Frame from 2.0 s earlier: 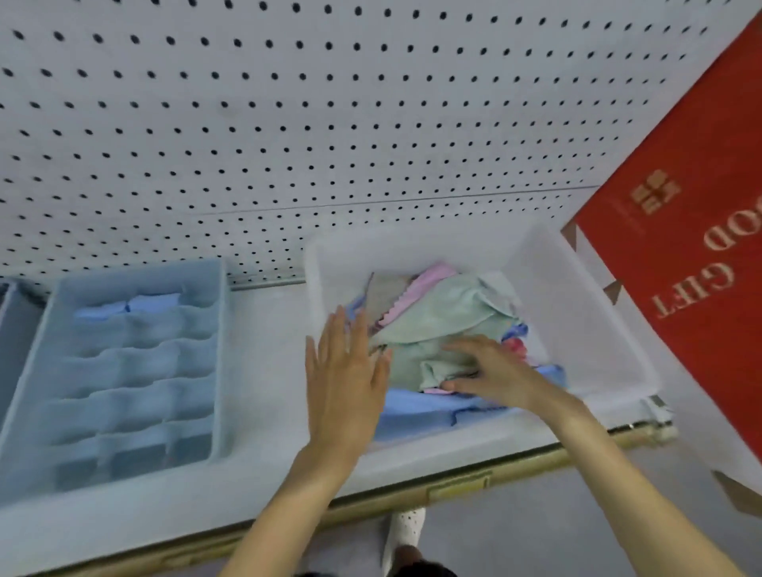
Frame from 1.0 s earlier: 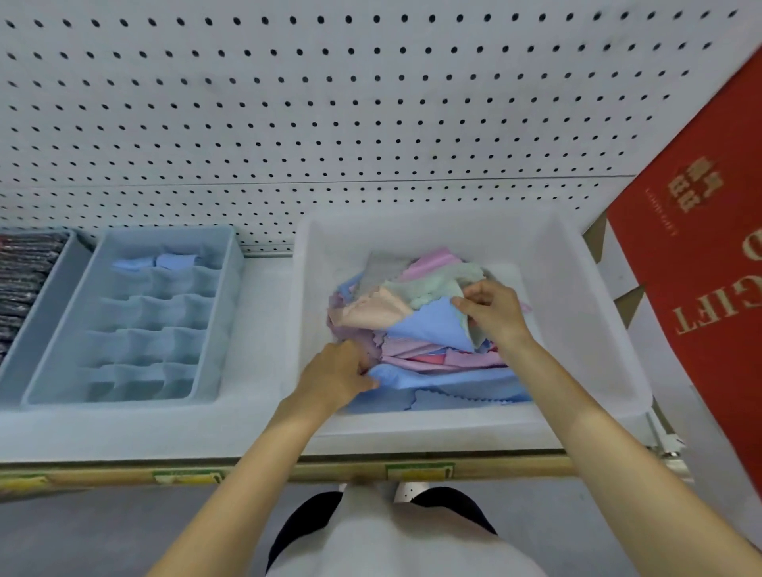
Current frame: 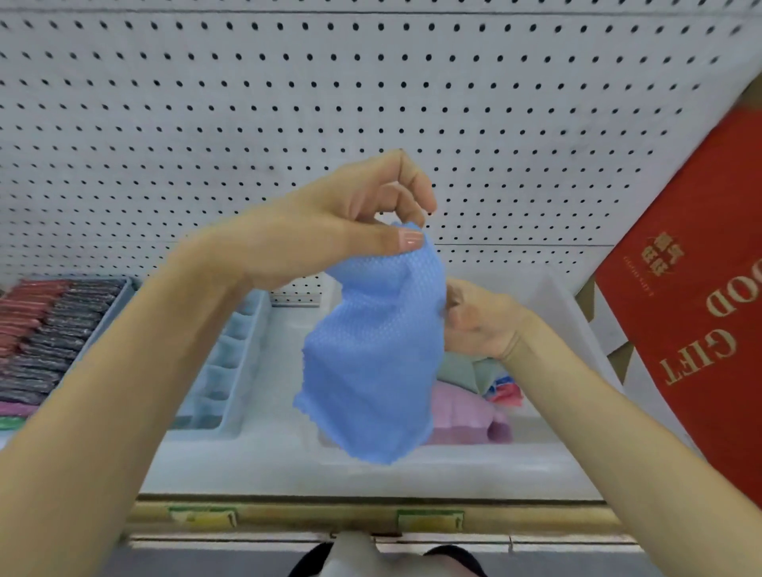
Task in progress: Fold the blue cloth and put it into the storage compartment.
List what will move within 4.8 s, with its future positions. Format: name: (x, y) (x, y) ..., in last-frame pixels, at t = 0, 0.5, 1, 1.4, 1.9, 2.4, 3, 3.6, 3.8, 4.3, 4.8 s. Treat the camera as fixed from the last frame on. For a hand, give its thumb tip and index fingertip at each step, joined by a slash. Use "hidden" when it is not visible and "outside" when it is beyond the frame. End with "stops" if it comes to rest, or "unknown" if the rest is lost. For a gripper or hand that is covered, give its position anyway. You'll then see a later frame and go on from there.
blue cloth: (375, 351) (353, 370) (376, 304) (368, 281) (382, 259) (405, 307) (411, 314) (413, 315) (408, 310) (412, 321) (411, 307)
left hand: (420, 243)/(430, 216) (407, 248)/(395, 194) (366, 242)/(356, 228) (310, 182)/(310, 184) (300, 185)/(301, 191) (389, 222)/(390, 212) (387, 250)/(400, 230) (392, 247)/(408, 244) (387, 246)/(402, 248) (388, 246)/(407, 242) (390, 272)/(417, 232)
right hand: (409, 328)/(373, 298) (377, 280)/(331, 264) (430, 232)/(479, 246) (462, 235)/(468, 234) (473, 212)/(466, 222) (411, 229)/(411, 224) (408, 242)/(406, 229) (411, 249)/(411, 231) (409, 248)/(410, 237) (409, 248)/(407, 238) (406, 246)/(416, 231)

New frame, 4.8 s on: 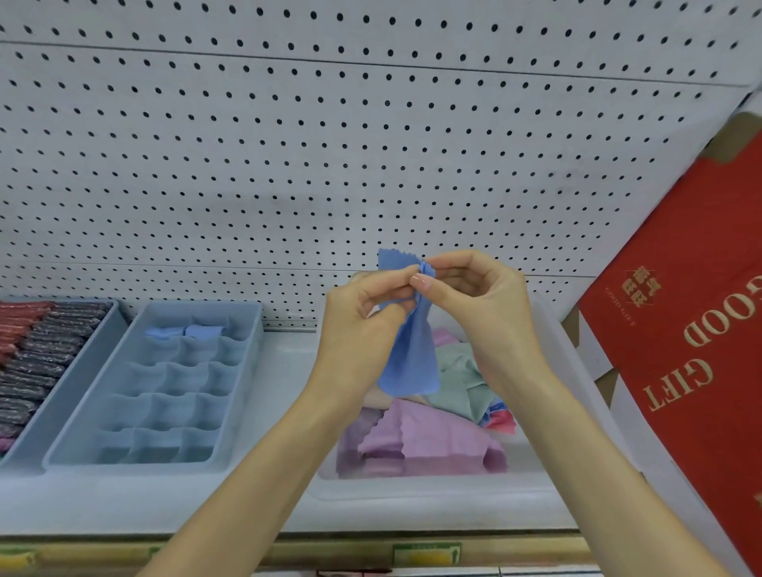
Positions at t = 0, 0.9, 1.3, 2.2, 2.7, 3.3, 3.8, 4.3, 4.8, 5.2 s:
blue cloth: (411, 335) (398, 342) (382, 305) (378, 325) (376, 333) (413, 287) (437, 307) (408, 303) (404, 364) (422, 373)
left hand: (398, 305)/(425, 267) (383, 310)/(387, 281) (411, 264)/(380, 269) (369, 299)/(354, 286) (394, 288)/(362, 279) (414, 355)/(416, 332) (359, 309)/(415, 352) (327, 325)/(306, 338) (321, 339)/(370, 354) (347, 345)/(378, 361)
right hand: (414, 281)/(424, 267) (434, 274)/(427, 265) (433, 274)/(447, 236) (419, 281)/(423, 272) (384, 277)/(399, 280) (416, 158)/(425, 177) (488, 169)/(488, 192) (503, 216)/(505, 235) (487, 316)/(479, 329) (504, 336)/(491, 338)

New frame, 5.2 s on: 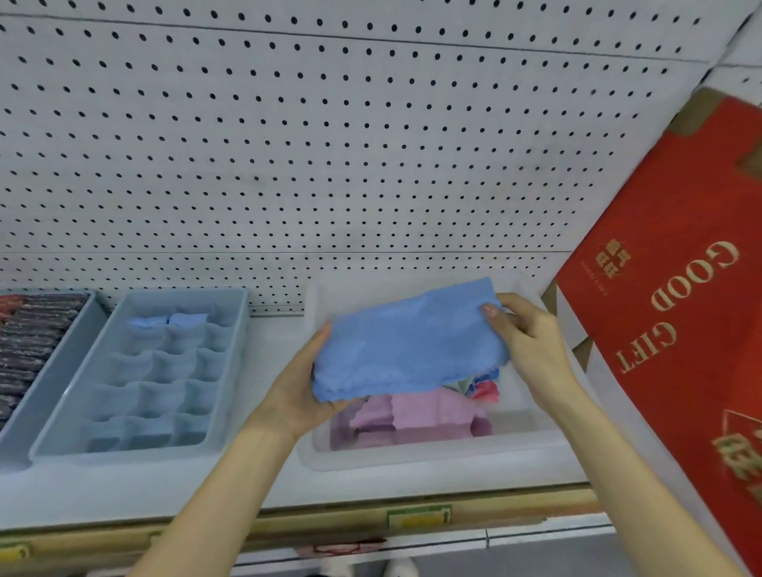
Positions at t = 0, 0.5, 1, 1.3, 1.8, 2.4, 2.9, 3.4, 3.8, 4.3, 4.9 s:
blue cloth: (411, 345) (392, 392) (370, 440) (368, 446) (370, 461) (364, 454) (359, 426) (357, 429) (359, 434) (361, 443) (368, 450)
left hand: (337, 322)/(368, 336) (307, 368)/(303, 339) (301, 482)/(308, 449) (297, 482)/(306, 458) (288, 481)/(302, 479) (282, 483)/(286, 486) (281, 443)/(278, 448) (278, 452)/(278, 451) (271, 439)/(283, 451) (281, 465)/(285, 460) (275, 471)/(298, 439)
right hand: (488, 306)/(475, 309) (471, 370)/(478, 350) (447, 438)/(446, 424) (448, 441)/(447, 428) (451, 449)/(448, 434) (449, 443)/(445, 420) (443, 422)/(440, 400) (439, 420)/(435, 401) (450, 442)/(444, 430) (452, 457)/(443, 441) (453, 475)/(451, 439)

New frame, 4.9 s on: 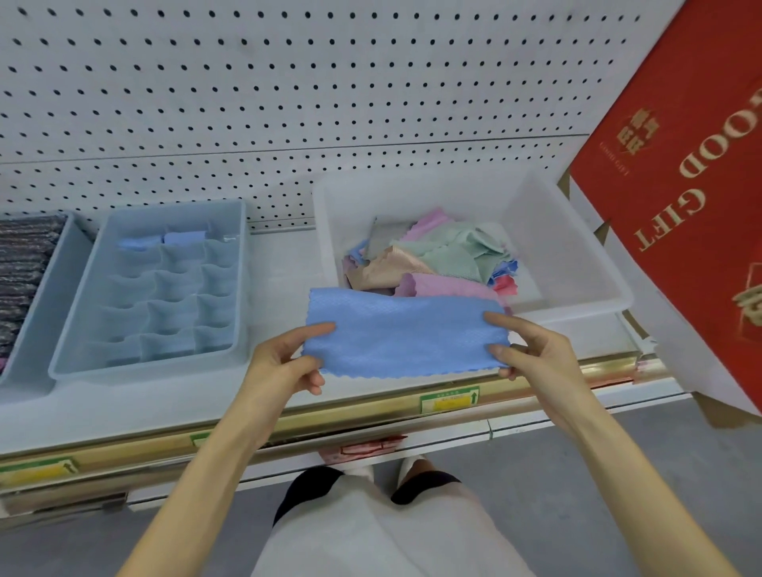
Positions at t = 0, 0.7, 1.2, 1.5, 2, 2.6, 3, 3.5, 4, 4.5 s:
blue cloth: (405, 334) (403, 338) (400, 340) (402, 324) (397, 324) (400, 338) (400, 337) (390, 330) (468, 107) (541, 108)
left hand: (314, 362)/(333, 330) (294, 360)/(323, 340) (301, 348)/(322, 334) (308, 324)/(314, 341) (294, 305)/(321, 334) (312, 350)/(300, 372) (312, 344)/(301, 364) (310, 362)/(293, 339) (397, 199)/(357, 85) (536, 145)/(542, 115)
right hand: (491, 349)/(487, 316) (520, 357)/(489, 335) (493, 345)/(490, 334) (493, 311)/(496, 325) (494, 310)/(499, 335) (489, 321)/(497, 341) (492, 317)/(499, 340) (477, 284)/(495, 291) outside outside

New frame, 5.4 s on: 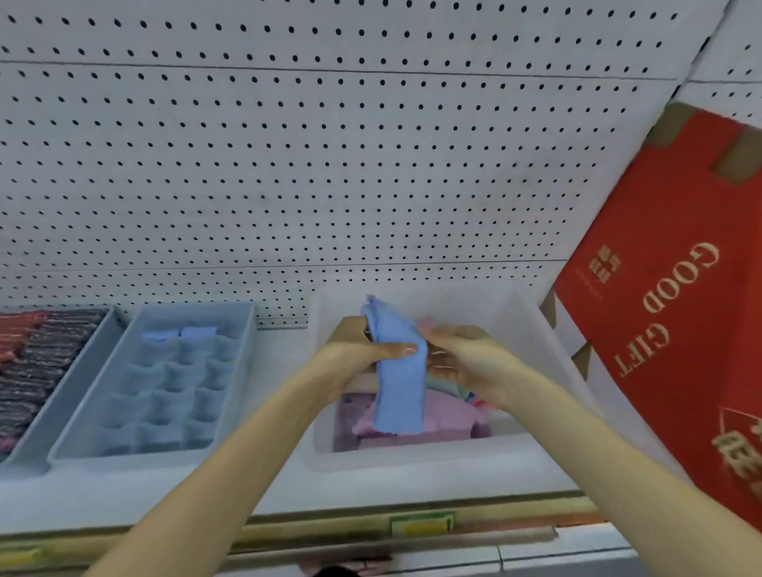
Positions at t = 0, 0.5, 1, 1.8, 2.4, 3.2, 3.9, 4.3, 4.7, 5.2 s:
blue cloth: (400, 369) (413, 379) (411, 341) (409, 291) (402, 313) (401, 317) (395, 333) (394, 341) (386, 369) (395, 381)
left hand: (413, 351)/(411, 337) (414, 349)/(422, 344) (395, 315)/(409, 308) (428, 300)/(433, 289) (401, 324)/(393, 306) (396, 353)/(400, 331) (403, 334)/(375, 356) (389, 350)/(367, 315) (376, 371)/(378, 350) (367, 392)/(389, 365)
right hand: (415, 329)/(406, 343) (419, 340)/(428, 350) (422, 315)/(406, 303) (418, 256)/(417, 233) (417, 337)/(412, 317) (415, 325)/(415, 331) (412, 343)/(411, 358) (400, 352)/(416, 356) (389, 373)/(384, 350) (409, 383)/(401, 375)

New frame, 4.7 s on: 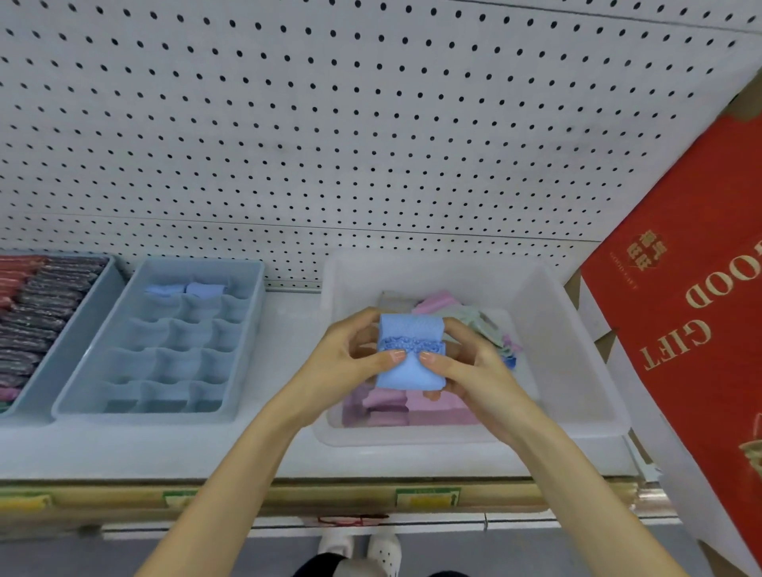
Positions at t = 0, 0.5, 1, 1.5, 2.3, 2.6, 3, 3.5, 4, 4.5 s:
blue cloth: (412, 350) (422, 365) (348, 342) (173, 324) (97, 303) (106, 306) (112, 290) (140, 303) (225, 276) (229, 288)
left hand: (400, 351)/(403, 328) (388, 371)/(416, 346) (344, 347)/(315, 314) (177, 336)/(160, 357) (92, 317)/(75, 284) (100, 304)/(121, 291) (101, 268)/(124, 274) (137, 302)/(142, 300) (135, 311)/(135, 285) (126, 310)/(141, 301)
right hand: (416, 355)/(410, 329) (436, 367)/(431, 360) (362, 352)/(379, 322) (202, 335)/(199, 344) (114, 316)/(132, 286) (120, 310)/(109, 289) (157, 299)/(106, 286) (139, 306)/(145, 300) (239, 287)/(238, 275) (257, 288)/(242, 290)

